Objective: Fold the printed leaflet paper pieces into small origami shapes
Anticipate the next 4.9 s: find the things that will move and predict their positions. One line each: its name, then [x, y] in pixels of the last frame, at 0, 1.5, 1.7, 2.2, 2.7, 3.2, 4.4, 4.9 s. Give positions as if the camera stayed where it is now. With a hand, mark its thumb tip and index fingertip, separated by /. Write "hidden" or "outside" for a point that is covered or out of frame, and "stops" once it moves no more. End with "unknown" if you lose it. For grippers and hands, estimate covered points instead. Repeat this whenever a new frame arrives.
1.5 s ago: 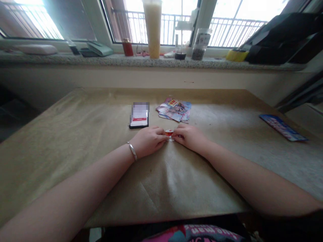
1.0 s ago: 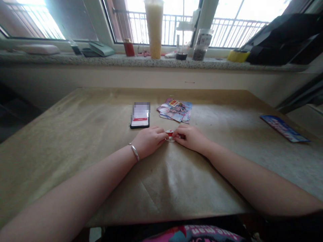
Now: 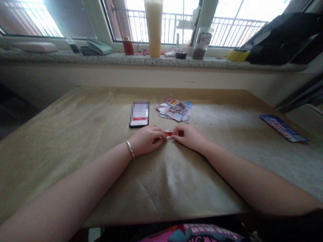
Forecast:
left hand: [162, 139]/[167, 141] [165, 140]/[169, 139] [164, 140]/[169, 139] [162, 141]/[166, 142] [161, 141]/[165, 143] [159, 142]/[164, 144] [163, 139]/[162, 138] [164, 140]/[165, 132]
right hand: [172, 137]/[174, 139] [173, 137]/[173, 138] [174, 137]/[171, 139] [175, 137]/[172, 141] [179, 138]/[175, 140] [184, 137]/[180, 140] [175, 135]/[174, 131] [175, 139]/[175, 133]

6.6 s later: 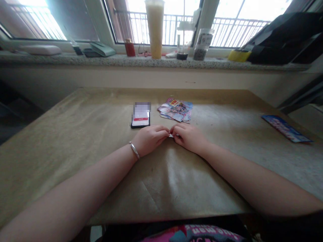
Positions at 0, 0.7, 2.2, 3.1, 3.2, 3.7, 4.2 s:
left hand: [167, 137]/[169, 138] [165, 140]/[164, 141] [163, 141]/[163, 141] stops

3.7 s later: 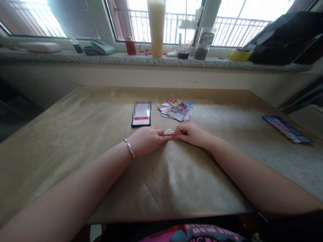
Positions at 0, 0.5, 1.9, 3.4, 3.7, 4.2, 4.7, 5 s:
left hand: [164, 142]/[167, 139] [165, 142]/[167, 139] [166, 141]/[170, 138] [161, 141]/[164, 141] [158, 141]/[161, 142] [161, 139]/[166, 139] [164, 140]/[170, 139] [163, 142]/[170, 139]
right hand: [176, 137]/[175, 138] [177, 136]/[175, 137] [175, 137]/[173, 139] [182, 138]/[178, 141] [184, 139]/[180, 141] [184, 138]/[181, 141] [179, 140]/[173, 140] [179, 138]/[174, 140]

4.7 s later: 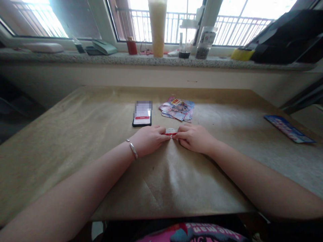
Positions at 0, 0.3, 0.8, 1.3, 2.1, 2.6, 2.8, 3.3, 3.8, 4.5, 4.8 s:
right hand: [180, 139]/[174, 140] [180, 138]/[175, 139] [180, 133]/[174, 133] [179, 136]/[172, 136] [176, 137]/[170, 135] [174, 139]/[170, 138] [174, 139]/[171, 137] [173, 138]/[174, 138] [175, 136]/[174, 138] stops

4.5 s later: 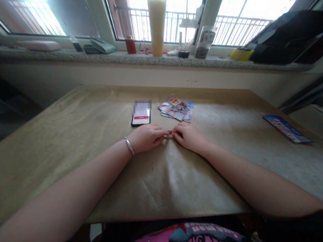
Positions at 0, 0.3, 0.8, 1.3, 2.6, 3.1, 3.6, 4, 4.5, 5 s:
left hand: [164, 138]/[169, 137] [165, 140]/[170, 137] [167, 140]/[169, 137] [166, 140]/[167, 137] [165, 139]/[170, 137] [165, 140]/[168, 138] [161, 139]/[163, 139] [158, 138]/[162, 141] [159, 138]/[164, 137] [159, 140]/[164, 140]
right hand: [173, 134]/[173, 136] [174, 135]/[174, 136] [175, 136]/[173, 138] [175, 136]/[173, 138] [177, 137]/[175, 139] [180, 138]/[178, 140] [181, 138]/[178, 140] [182, 138]/[179, 140] [181, 136]/[179, 136] [173, 136]/[174, 137]

